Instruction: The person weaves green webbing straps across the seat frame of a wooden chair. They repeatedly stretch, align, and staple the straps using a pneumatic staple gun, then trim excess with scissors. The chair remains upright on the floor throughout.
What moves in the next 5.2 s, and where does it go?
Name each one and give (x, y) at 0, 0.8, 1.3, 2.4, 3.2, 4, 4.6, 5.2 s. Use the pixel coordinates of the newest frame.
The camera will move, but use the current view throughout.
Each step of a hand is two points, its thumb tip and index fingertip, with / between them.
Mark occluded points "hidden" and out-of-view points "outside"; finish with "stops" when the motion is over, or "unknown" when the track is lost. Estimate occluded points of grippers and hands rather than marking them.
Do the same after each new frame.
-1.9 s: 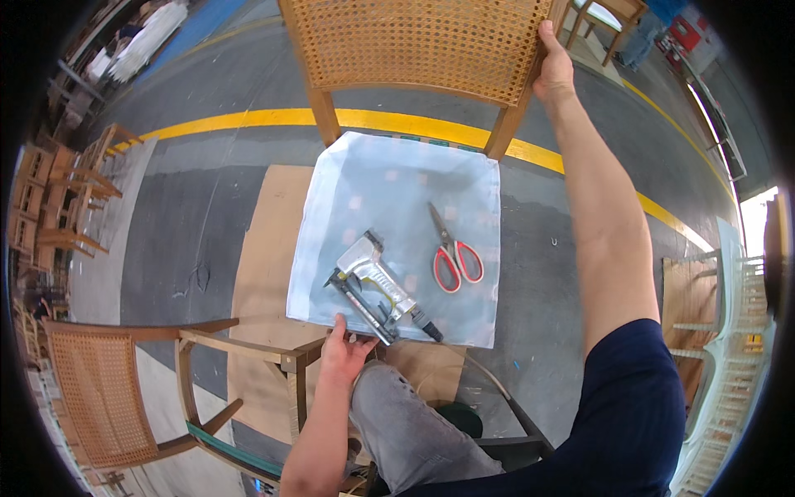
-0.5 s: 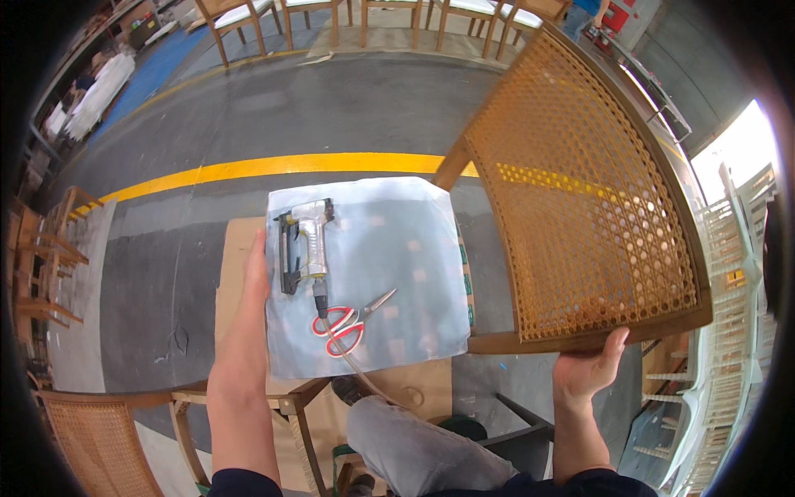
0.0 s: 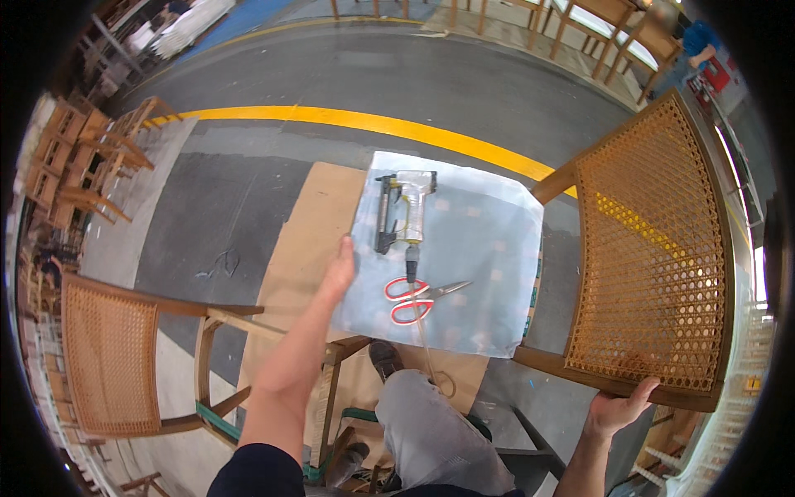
pneumatic staple gun: (405, 211) (405, 211) (405, 211) (405, 211) (405, 211) (405, 211) (417, 205) (457, 285)
red-handled scissors: (422, 297) (422, 297) (422, 297) (380, 293) (304, 463) (303, 487) (324, 492) (328, 481)
long green webbing strap: (360, 416) (360, 416) (360, 416) (360, 426) (328, 472) (344, 471) (365, 473) (347, 480)
left hand: (346, 230)/(347, 233) (290, 313)/(286, 299) (317, 442)/(299, 430) (323, 456)/(321, 450) (267, 487)/(278, 489) (287, 472)/(292, 460) (301, 488)/(314, 485) (303, 473)/(318, 468)
right hand: (657, 384)/(660, 359) (600, 378)/(611, 363) (310, 382)/(322, 375) (394, 314)/(397, 311) (320, 466)/(299, 450) (321, 491)/(301, 480) (414, 210)/(434, 201) (458, 291)/(469, 266)

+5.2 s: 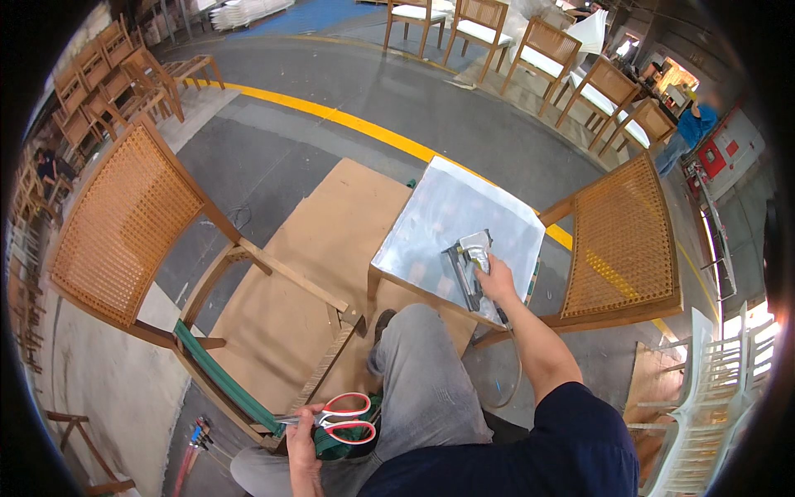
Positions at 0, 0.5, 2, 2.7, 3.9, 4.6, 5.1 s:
cane-back chair with open seat frame: (209, 283) (209, 283) (217, 314) stops
pneumatic staple gun: (473, 265) (475, 272) (475, 272) (475, 272) (475, 272) (475, 272) (491, 273)
red-handled scissors: (333, 419) (363, 357) (509, 246) stops
long green webbing strap: (333, 441) (367, 390) (301, 413) (309, 382) (310, 347) (295, 331) (293, 323)
left hand: (305, 408)/(319, 409) (351, 341)/(361, 339) (270, 391)/(261, 383) (326, 402)/(286, 387) (279, 335)/(281, 337) (225, 284)/(224, 286) (233, 277)/(227, 282)
right hand: (474, 270)/(483, 255) (393, 365)/(370, 348) (315, 344)/(312, 323) (307, 369)/(307, 374) (325, 365)/(311, 342) (364, 304)/(364, 289) (488, 271)/(498, 264)

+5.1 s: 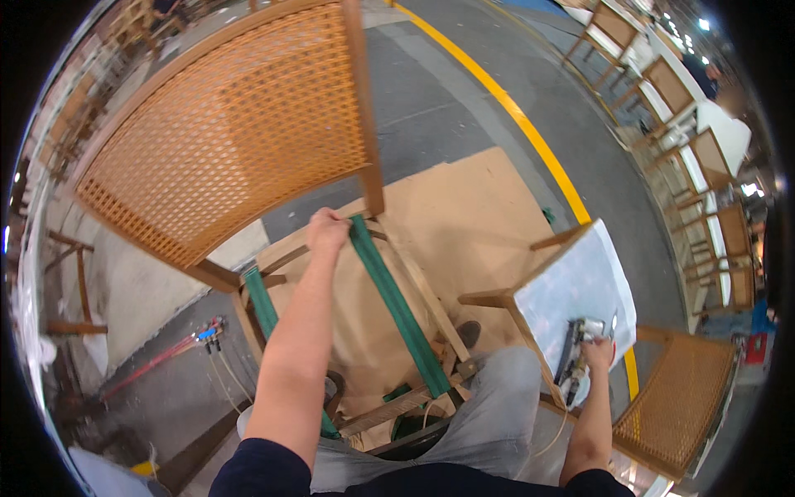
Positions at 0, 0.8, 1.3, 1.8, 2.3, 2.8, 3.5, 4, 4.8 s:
pneumatic staple gun: (581, 348) (451, 270) (376, 237) (375, 235) (370, 234) (366, 236) (375, 242) (526, 274) (572, 326)
long green webbing strap: (397, 304) (399, 300) (395, 302) (396, 304) (405, 303) (407, 303) (406, 300) (403, 304) (375, 325)
left hand: (350, 220)/(340, 221) (353, 240)/(346, 217) (351, 245)/(345, 221) (353, 246)/(347, 220) (366, 238)/(369, 243) (365, 241)/(368, 243) (368, 241)/(370, 244) (426, 336)/(439, 336) (401, 377)/(411, 374)
right hand: (581, 345)/(591, 343) (440, 257)/(447, 254) (352, 225)/(366, 225) (355, 229)/(366, 225) (353, 226)/(363, 225) (349, 229)/(359, 229) (350, 229)/(364, 229) (514, 249)/(517, 250) (590, 300)/(590, 298)

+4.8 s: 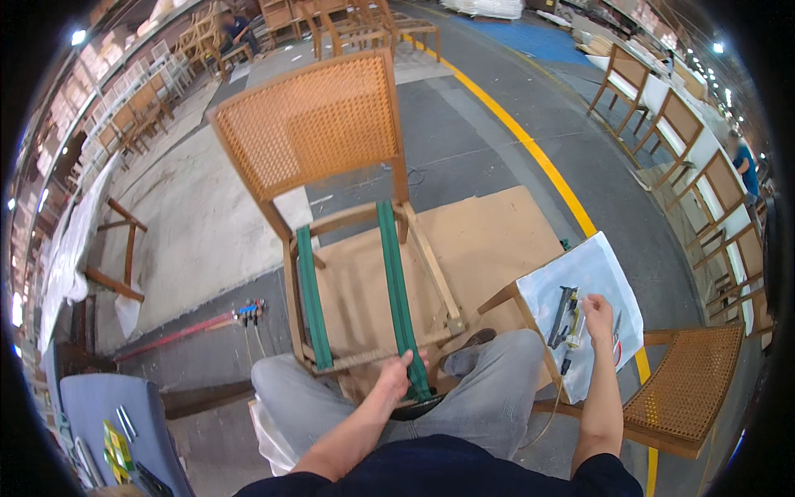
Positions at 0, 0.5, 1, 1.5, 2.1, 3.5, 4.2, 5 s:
pneumatic staple gun: (568, 321) (568, 321) (568, 321) (568, 321) (568, 321) (568, 321) (579, 306) (466, 329)
long green webbing strap: (399, 298) (405, 283) (413, 281) (409, 275) (404, 281) (403, 280) (412, 273) (422, 270)
left hand: (413, 348)/(422, 350) (440, 371)/(439, 380) (445, 345)/(418, 346) (441, 341)/(415, 342) (434, 348)/(416, 344) (423, 313)/(431, 315) (428, 309)/(441, 307) (440, 309)/(454, 302)
right hand: (585, 296)/(586, 296) (423, 342)/(421, 352) (431, 362)/(442, 367) (461, 336)/(429, 341) (446, 334)/(437, 328) (430, 357)/(432, 363) (579, 311)/(589, 297) (456, 335)/(463, 335)

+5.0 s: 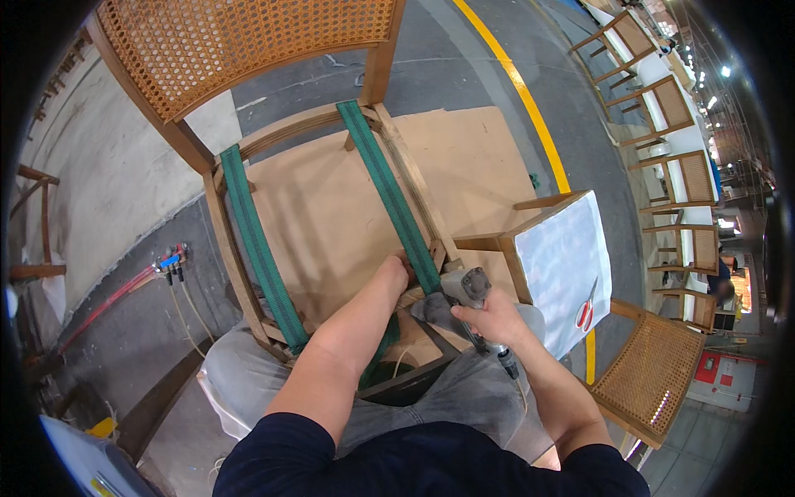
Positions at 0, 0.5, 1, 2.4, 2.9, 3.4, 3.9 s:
pneumatic staple gun: (472, 304) (465, 312) (507, 313) (471, 299) (459, 304) (583, 270) (571, 283)
long green webbing strap: (390, 196) (394, 197) (392, 199) (392, 204) (392, 202) (403, 220) (391, 231)
left hand: (411, 247)/(428, 239) (418, 245)/(433, 237) (386, 253)/(384, 258) (415, 249)/(425, 256) (414, 248)/(426, 257) (425, 294)/(411, 286) (394, 309)/(387, 299)
right hand: (455, 307)/(462, 306) (445, 319)/(449, 305) (482, 306)/(485, 301) (448, 299)/(452, 294) (439, 309)/(444, 304) (581, 244)/(572, 250) (554, 269)/(550, 279)

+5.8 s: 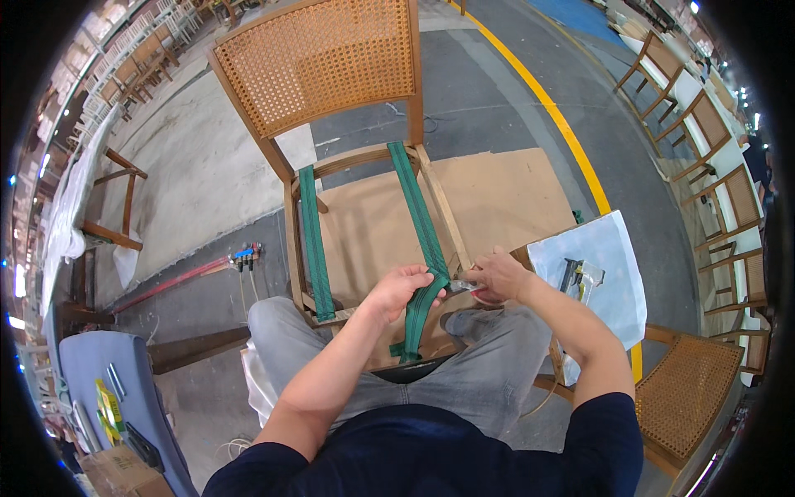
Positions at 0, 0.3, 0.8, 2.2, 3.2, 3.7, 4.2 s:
red-handled scissors: (470, 288) (552, 261) (610, 318) hidden (616, 340) stops
long green webbing strap: (425, 292) (372, 302) (403, 321) (426, 305) (480, 300) (466, 334) (449, 338)
strip of metal staples: hidden hidden hidden (116, 368) (486, 338) (489, 288) (597, 307)
left hand: (431, 269)/(438, 273) (370, 269)/(367, 265) (394, 298)/(389, 297) (122, 373)/(118, 378) (468, 350)/(483, 332) (479, 311)/(488, 294) (459, 311)/(463, 302)
right hand: (479, 294)/(466, 277) (540, 267)/(554, 253) (594, 315)/(605, 311) (426, 285)/(433, 295) (494, 296)/(479, 300) (519, 298)/(510, 289) (592, 304)/(587, 315)

